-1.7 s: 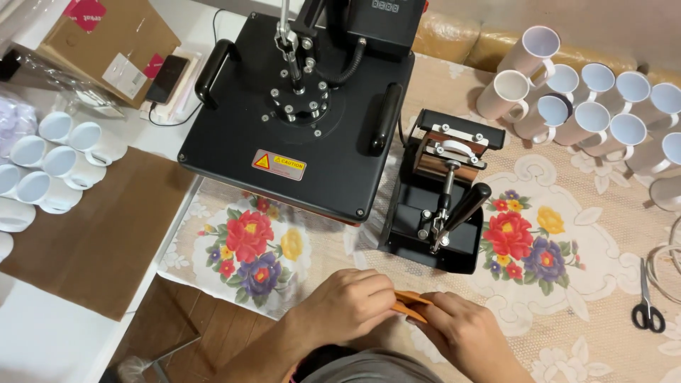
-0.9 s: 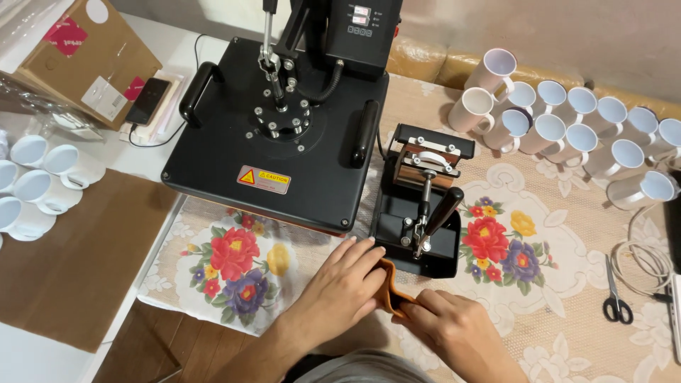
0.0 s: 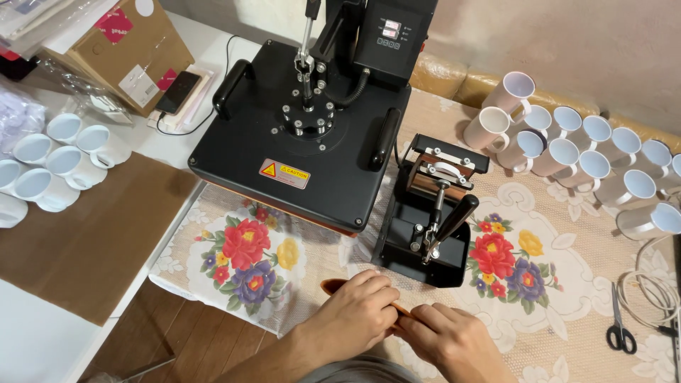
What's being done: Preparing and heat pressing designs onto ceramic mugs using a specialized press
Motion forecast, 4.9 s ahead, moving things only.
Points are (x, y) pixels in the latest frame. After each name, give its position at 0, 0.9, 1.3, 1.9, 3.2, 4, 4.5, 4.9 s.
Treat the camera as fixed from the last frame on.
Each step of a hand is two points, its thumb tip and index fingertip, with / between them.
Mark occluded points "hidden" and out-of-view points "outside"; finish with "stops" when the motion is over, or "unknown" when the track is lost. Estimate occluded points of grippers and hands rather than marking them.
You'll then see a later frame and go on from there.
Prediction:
orange cloth: (396, 309) (444, 305) (533, 327) outside (526, 327) outside stops
white ceramic mug: (649, 221) (649, 221) (649, 221) (649, 221) (643, 227) outside outside outside
printed transfer paper: (640, 222) (640, 222) (640, 222) (640, 222) (634, 229) outside outside outside
left hand: (391, 319)/(382, 321) (366, 309)/(362, 300) (474, 331)/(457, 334) outside (468, 335)/(462, 336) (645, 289)/(617, 263) outside outside
right hand: (397, 330)/(402, 322) (504, 323)/(497, 317) (553, 349)/(551, 341) outside/(644, 381) (616, 230)/(623, 238) outside (680, 308)/outside outside

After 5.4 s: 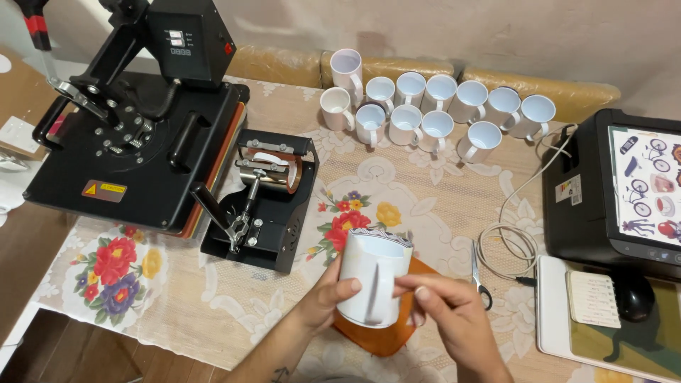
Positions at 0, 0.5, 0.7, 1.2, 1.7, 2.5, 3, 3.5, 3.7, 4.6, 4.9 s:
white ceramic mug: (373, 278) (369, 297) (363, 300) (354, 310) (354, 309) (367, 315) (369, 312) (361, 326) (358, 328) (353, 332) (354, 336)
printed transfer paper: (356, 271) (379, 273) (378, 280) (361, 262) (365, 260) (378, 271) (381, 274) (377, 276) (373, 277) (369, 283) (371, 285)
left hand: (360, 285)/(375, 245) (337, 287)/(385, 274) (335, 293)/(381, 269) (324, 285)/(360, 252) (330, 278)/(364, 248) (342, 286)/(388, 274) (338, 280)/(381, 277) (338, 303)/(373, 266) (337, 310)/(372, 268) (335, 318)/(363, 268) (337, 321)/(365, 274)
right hand: (419, 293)/(398, 279) (404, 304)/(414, 291) (387, 328)/(397, 319) (392, 350)/(380, 341) (399, 353)/(381, 343) (398, 345)/(395, 347) (417, 354)/(407, 361) (408, 336)/(398, 320) (409, 339)/(395, 322) (412, 349)/(385, 334) (409, 346)/(386, 335)

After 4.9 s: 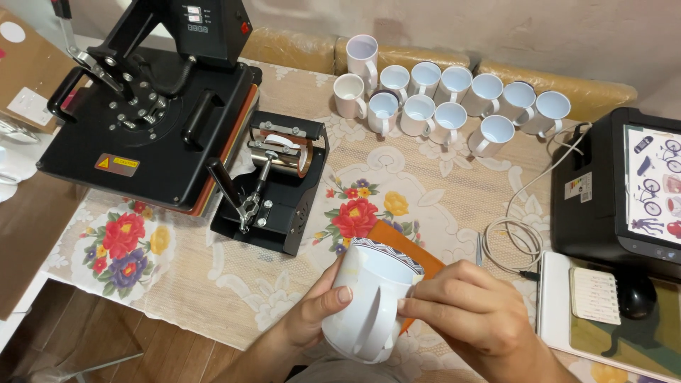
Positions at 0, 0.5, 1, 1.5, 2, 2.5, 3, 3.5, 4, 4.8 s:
white ceramic mug: (369, 301) (371, 302) (373, 298) (368, 297) (365, 291) (364, 300) (362, 302) (363, 298) (370, 310) (366, 285)
printed transfer paper: (387, 254) (389, 254) (392, 252) (384, 249) (376, 244) (379, 251) (376, 252) (374, 249) (387, 266) (427, 288)
left hand: (348, 293)/(374, 253) (348, 293)/(375, 251) (351, 290)/(377, 246) (345, 284)/(375, 251) (347, 286)/(360, 240) (341, 286)/(376, 255) (339, 286)/(375, 260) (342, 286)/(369, 252) (342, 280)/(389, 275) (333, 267)/(369, 254)
right hand: (422, 314)/(398, 304) (424, 313)/(400, 309) (417, 308)/(406, 296) (410, 287)/(405, 298) (408, 280)/(399, 275) (398, 299)/(393, 290) (409, 283)/(404, 301) (402, 285)/(397, 287) (428, 310)/(418, 312) (439, 323)/(435, 295)

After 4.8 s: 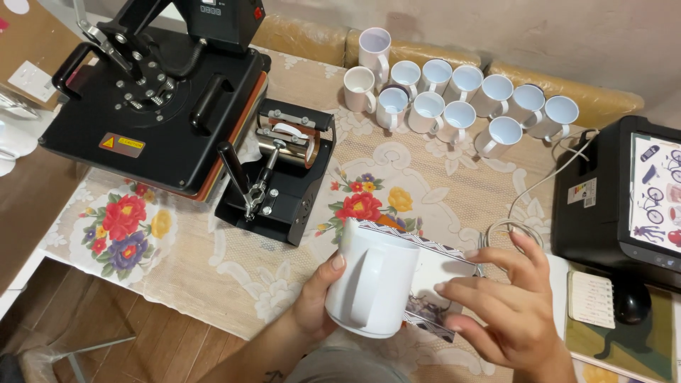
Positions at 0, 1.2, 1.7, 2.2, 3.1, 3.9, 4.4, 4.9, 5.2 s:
orange cloth: (388, 223) (388, 223) (388, 223) (387, 283) (336, 294) (288, 331) (271, 381) outside (248, 357)
white ceramic mug: (372, 280) (382, 262) (363, 253) (334, 224) (355, 274) (351, 287) (359, 280) (354, 313) (351, 289)
printed transfer paper: (436, 285) (386, 213) (406, 263) (398, 280) hidden hidden hidden hidden hidden
left hand: (341, 260)/(376, 249) (360, 291)/(362, 225) (338, 293)/(344, 206) (320, 231)/(328, 187) (340, 312)/(330, 240) (351, 313)/(355, 244) (346, 315)/(343, 243) (343, 348)/(358, 267) (345, 326)/(355, 258)
right hand: (450, 320)/(445, 292) (400, 296)/(403, 230) (486, 242)/(500, 201) (443, 255)/(447, 253) (431, 329)/(428, 298) (365, 283)/(358, 254) (399, 312)/(404, 277) (378, 299)/(386, 256) (365, 335)/(352, 315)

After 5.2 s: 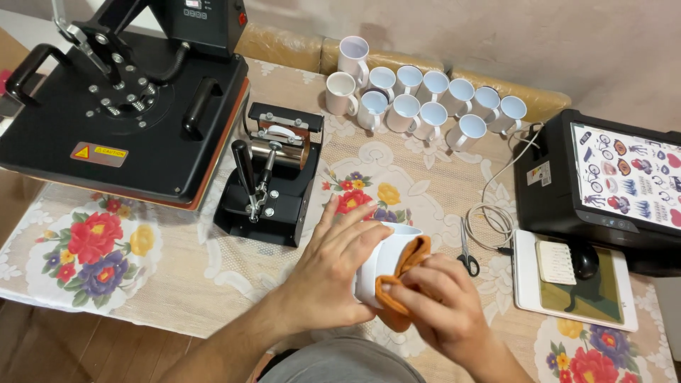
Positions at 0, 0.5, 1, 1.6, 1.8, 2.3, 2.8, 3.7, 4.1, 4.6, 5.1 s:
orange cloth: (402, 282) (400, 299) (428, 299) (437, 298) (424, 309) (445, 318) (418, 317) (389, 314) (400, 292) (457, 329) (452, 329)
white ceramic mug: (385, 264) (384, 257) (385, 265) (392, 268) (390, 260) (385, 278) (364, 283) (366, 266) (377, 243) (374, 239) (369, 258)
left hand: (381, 301)/(389, 234) (386, 301)/(385, 229) (378, 304)/(364, 227) (378, 303)/(380, 233) (389, 284)/(388, 241) (370, 315)/(367, 266) (375, 315)/(340, 269) (373, 306)/(341, 227) (363, 258)/(351, 210) (378, 293)/(337, 197) (385, 305)/(323, 213)
right hand: (408, 301)/(391, 287) (407, 294)/(391, 286) (415, 312)/(432, 248) (433, 259)/(413, 236) (421, 280)/(442, 238) (439, 311)/(434, 243) (409, 331)/(414, 263) (381, 342)/(359, 307) (376, 325)/(353, 290) (436, 309)/(452, 300) (410, 297)/(423, 292)

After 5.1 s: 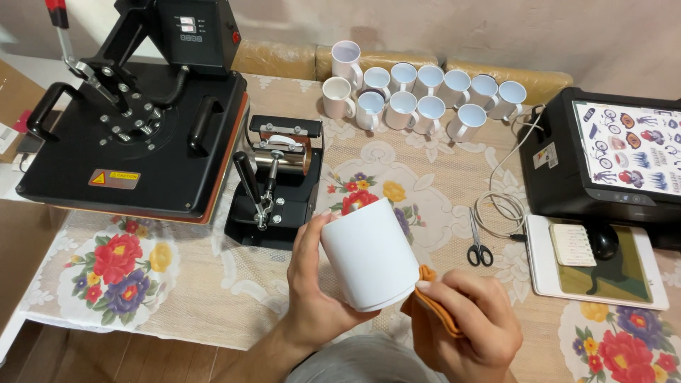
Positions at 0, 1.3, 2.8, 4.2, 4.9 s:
orange cloth: (434, 311) (422, 290) (413, 325) (462, 289) (445, 294)
white ceramic mug: (369, 255) (377, 239) (369, 239) (397, 268) (397, 285)
left hand: (389, 300)/(320, 216) (385, 272)/(340, 227) (379, 295)/(328, 212) (376, 298)/(356, 286) (392, 327)/(377, 277)
right hand: (413, 290)/(424, 284) (412, 283)/(411, 276) (420, 283)/(422, 272) (462, 247)/(473, 232) (422, 268)/(411, 258)

